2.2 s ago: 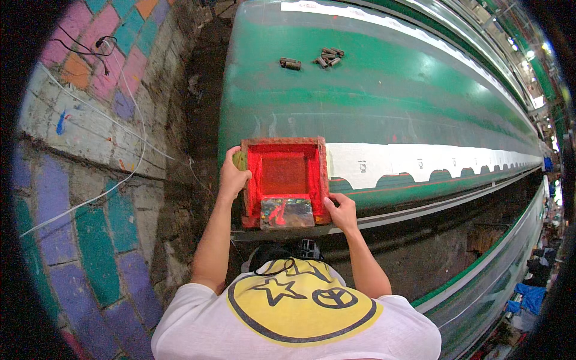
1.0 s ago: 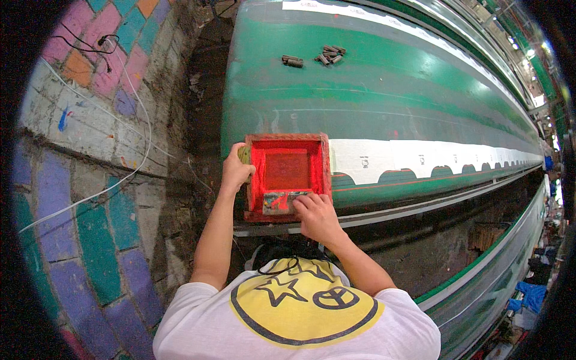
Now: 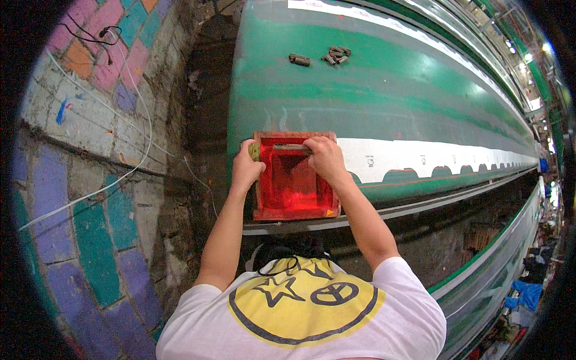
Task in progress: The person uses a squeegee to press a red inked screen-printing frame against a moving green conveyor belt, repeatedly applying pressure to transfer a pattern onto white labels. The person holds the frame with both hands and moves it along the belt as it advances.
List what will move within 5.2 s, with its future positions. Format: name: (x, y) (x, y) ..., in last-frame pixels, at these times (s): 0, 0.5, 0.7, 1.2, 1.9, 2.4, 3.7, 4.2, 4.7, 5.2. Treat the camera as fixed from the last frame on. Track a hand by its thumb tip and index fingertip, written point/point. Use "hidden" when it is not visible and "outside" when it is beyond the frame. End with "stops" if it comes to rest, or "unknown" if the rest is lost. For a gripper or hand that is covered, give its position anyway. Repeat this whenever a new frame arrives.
red wooden screen-printing frame: (295, 175) (294, 175) (303, 172) (365, 171) (361, 171) (363, 172) (398, 167) (414, 168) stops
ink-stained squeegee: (295, 148) (293, 194) (300, 189) (361, 187) (359, 194) (360, 166) (395, 182) (411, 182) stops
left hand: (262, 166)/(253, 142) (259, 167)/(249, 142) (267, 164)/(257, 139) (336, 164)/(326, 140) (333, 166)/(324, 142) (337, 165)/(327, 142) (376, 160)/(367, 137) (396, 162)/(388, 141) stops
right hand: (313, 153)/(307, 145) (308, 204)/(304, 193) (318, 199)/(316, 188) (380, 194)/(377, 182) (379, 197)/(377, 191) (378, 171)/(376, 166) (414, 187)/(412, 180) (429, 186)/(427, 179) stops

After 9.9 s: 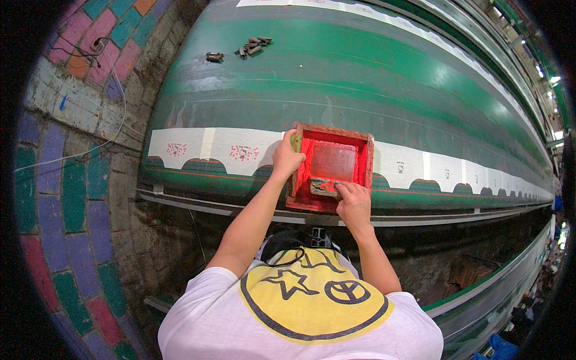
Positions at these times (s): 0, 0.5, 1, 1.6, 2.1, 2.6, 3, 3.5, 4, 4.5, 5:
red wooden screen-printing frame: (331, 167) (331, 168) (331, 168) (331, 167) (330, 169) (328, 170) (329, 170) (329, 170) (330, 171) (333, 170) (391, 175)
ink-stained squeegee: (329, 188) (329, 189) (329, 188) (329, 188) (328, 189) (327, 189) (328, 196) (332, 149) (327, 197) (331, 195) (393, 195)
left hand: (302, 156)/(294, 131) (302, 157)/(294, 132) (301, 156)/(293, 131) (301, 156)/(292, 131) (301, 157)/(291, 130) (299, 157)/(290, 132) (298, 157)/(290, 132) (299, 157)/(290, 132) (300, 158)/(291, 133) (300, 157)/(293, 131) (366, 164)/(358, 138)
right hand: (343, 198)/(338, 186) (342, 198)/(338, 186) (342, 197)/(338, 186) (341, 197)/(337, 187) (339, 199)/(336, 188) (340, 199)/(336, 188) (340, 205)/(338, 196) (344, 154)/(341, 149) (337, 207)/(335, 195) (343, 203)/(340, 194) (403, 202)/(400, 194)

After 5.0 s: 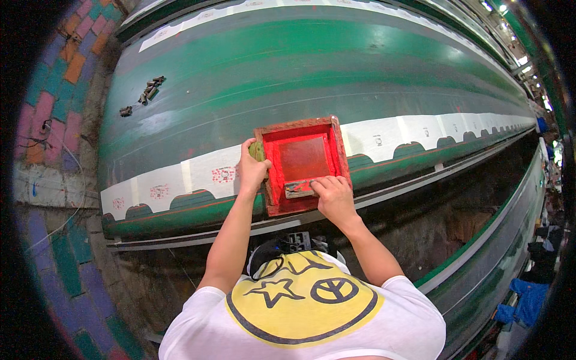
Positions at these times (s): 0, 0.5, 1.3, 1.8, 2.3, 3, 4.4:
ink-stained squeegee: (306, 188) (312, 189) (312, 159) (296, 149) (315, 171) (320, 182) (317, 183)
left hand: (269, 164)/(254, 140) (273, 162)/(260, 140) (277, 159)/(260, 139) (264, 142)/(264, 138) (261, 143)/(262, 140) (265, 144)/(261, 139) (277, 159)/(262, 136)
right hand: (321, 192)/(314, 184) (327, 195)/(320, 186) (329, 162)/(322, 156) (310, 148)/(303, 143) (331, 168)/(324, 165) (333, 186)/(328, 179) (332, 186)/(325, 179)

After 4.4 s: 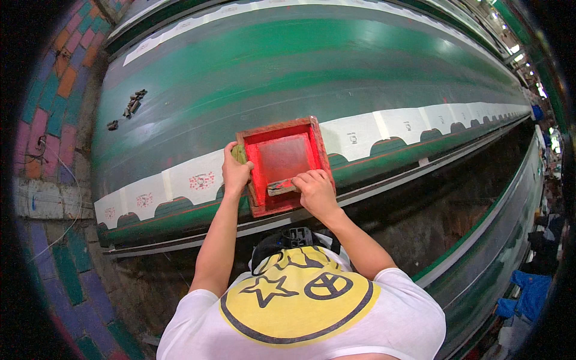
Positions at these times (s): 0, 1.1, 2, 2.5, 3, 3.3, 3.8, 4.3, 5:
red wooden screen-printing frame: (284, 166) (347, 149) (348, 150) (349, 150) (355, 145) (384, 138) (400, 136) stops
ink-stained squeegee: (288, 185) (358, 166) (349, 133) (355, 159) (363, 160) (395, 150) (411, 148) stops
left hand: (250, 163)/(234, 142) (317, 147)/(303, 127) (319, 147)/(304, 127) (321, 147)/(305, 127) (326, 141)/(312, 120) (359, 133)/(346, 115) (380, 131)/(368, 113) stops
right hand: (304, 188)/(296, 181) (369, 170)/(365, 164) (361, 134)/(356, 130) (366, 164)/(362, 156) (375, 165)/(371, 157) (406, 154)/(401, 147) (419, 151)/(416, 145) (418, 152)/(416, 146) (419, 147)/(414, 143)

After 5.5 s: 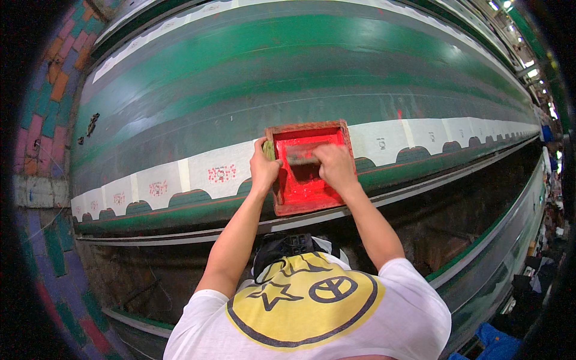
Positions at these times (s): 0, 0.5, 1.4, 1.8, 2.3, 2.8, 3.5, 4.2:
red wooden screen-printing frame: (311, 166) (315, 164) (374, 154) (377, 155) (377, 154) (378, 154) (380, 156) (424, 147)
ink-stained squeegee: (307, 155) (317, 181) (382, 170) (384, 170) (380, 133) (382, 144) (388, 168) (433, 157)
left hand: (279, 160)/(265, 138) (282, 159)/(268, 136) (346, 150)/(334, 128) (350, 148)/(337, 128) (350, 147)/(337, 127) (352, 148)/(339, 127) (353, 151)/(340, 129) (406, 140)/(396, 122)
right hand: (322, 162)/(316, 154) (333, 188)/(326, 178) (392, 176)/(389, 167) (394, 176)/(390, 167) (390, 138)/(387, 135) (394, 145)/(389, 141) (399, 173)/(395, 165) (441, 162)/(438, 155)

